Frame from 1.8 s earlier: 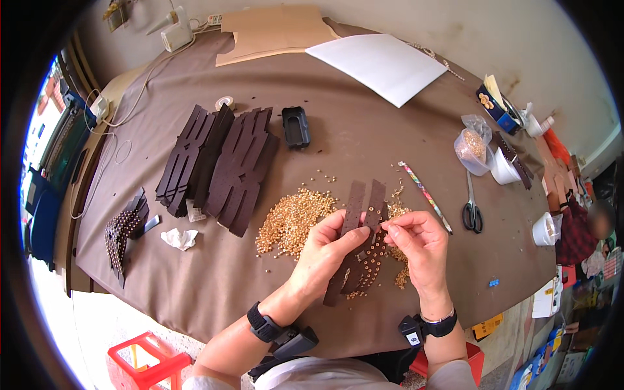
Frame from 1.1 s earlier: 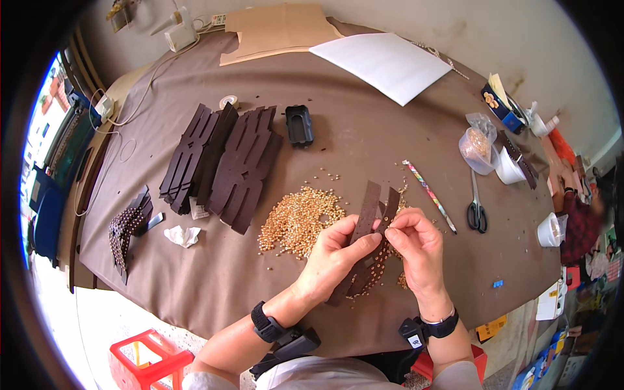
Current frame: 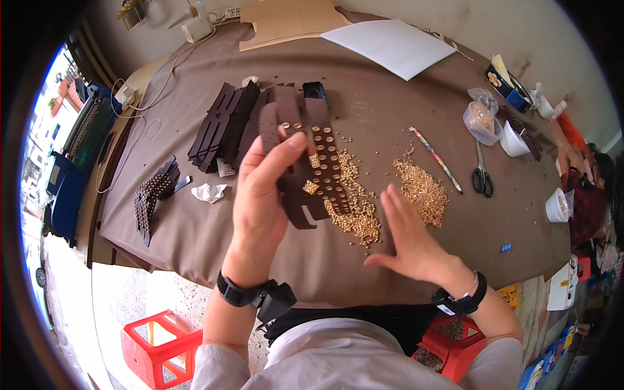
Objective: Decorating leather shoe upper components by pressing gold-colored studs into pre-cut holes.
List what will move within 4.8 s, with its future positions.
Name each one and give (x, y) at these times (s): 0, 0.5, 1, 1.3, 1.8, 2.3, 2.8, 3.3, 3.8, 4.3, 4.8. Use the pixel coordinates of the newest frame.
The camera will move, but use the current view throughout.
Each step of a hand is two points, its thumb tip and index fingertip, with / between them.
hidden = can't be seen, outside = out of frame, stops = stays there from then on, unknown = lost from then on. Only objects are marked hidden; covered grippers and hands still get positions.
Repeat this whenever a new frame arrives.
brown leather shoe upper with gold studs: (307, 161) (310, 195) (351, 253) (389, 239) (380, 217) (381, 219) (381, 215) (384, 217) (384, 218) (384, 213) (376, 210)
left hand: (297, 138)/(299, 136) (294, 168)/(301, 163) (356, 222)/(356, 220) (398, 222)/(398, 217) (382, 199)/(384, 193) (385, 202)/(386, 194) (387, 202)/(389, 193) (389, 205)/(389, 195) (389, 204)/(392, 193) (388, 205)/(386, 198) (382, 196)/(382, 193)
right hand: (372, 256)/(393, 189) (335, 211)/(348, 164) (418, 202)/(420, 201) (402, 179)/(401, 176) (403, 170)/(399, 167) (396, 194)/(401, 187) (395, 195)/(399, 190) (396, 199)/(402, 194) (397, 200)/(405, 193) (397, 199)/(409, 188) (415, 180)/(420, 174)

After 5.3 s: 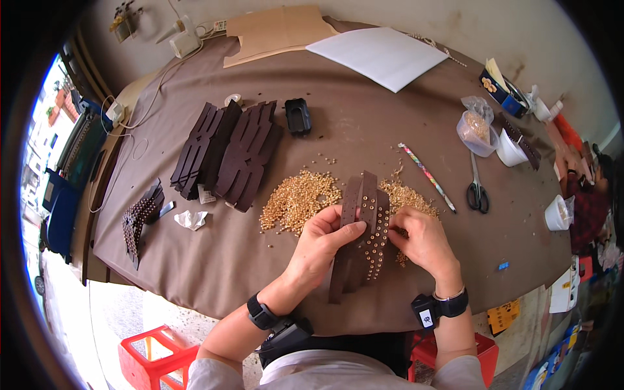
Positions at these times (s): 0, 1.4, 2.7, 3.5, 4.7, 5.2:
left hand: (361, 226)/(363, 215) (370, 228)/(370, 218) (371, 233)/(367, 222) (372, 233)/(373, 222) (373, 231)/(376, 219) (373, 231)/(378, 218)
right hand: (392, 230)/(394, 227) (388, 222)/(389, 216) (382, 222)/(399, 207) (383, 221)/(400, 214) (382, 227)/(389, 219) (386, 226)/(392, 219)

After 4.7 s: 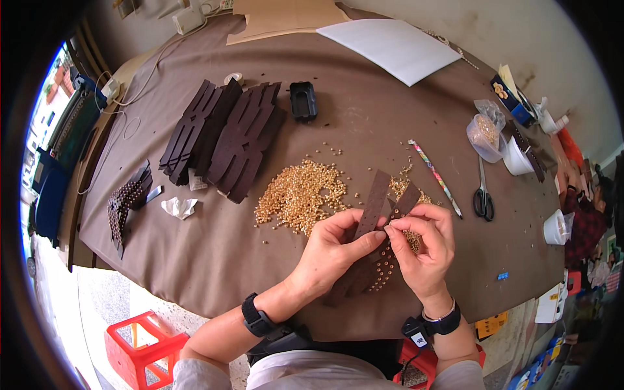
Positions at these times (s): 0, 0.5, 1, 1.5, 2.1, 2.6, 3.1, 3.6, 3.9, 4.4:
brown leather shoe upper with gold studs: (377, 246) (377, 246) (376, 245) (379, 241) (376, 244) (365, 238) (365, 238) (370, 246) stops
left hand: (380, 234)/(385, 221) (381, 234)/(386, 220) (381, 236)/(387, 221) (378, 241)/(382, 226) (375, 239)/(374, 228) (367, 221)/(368, 212) (372, 226)/(371, 209) (382, 234)/(380, 221) (383, 238)/(384, 227) (385, 239)/(384, 225)
right hand: (391, 230)/(399, 222) (395, 229)/(402, 222) (392, 231)/(401, 225) (391, 236)/(397, 230) (392, 227)/(407, 215) (401, 222)/(405, 211) (404, 224)/(406, 219) (394, 231)/(398, 227) stops

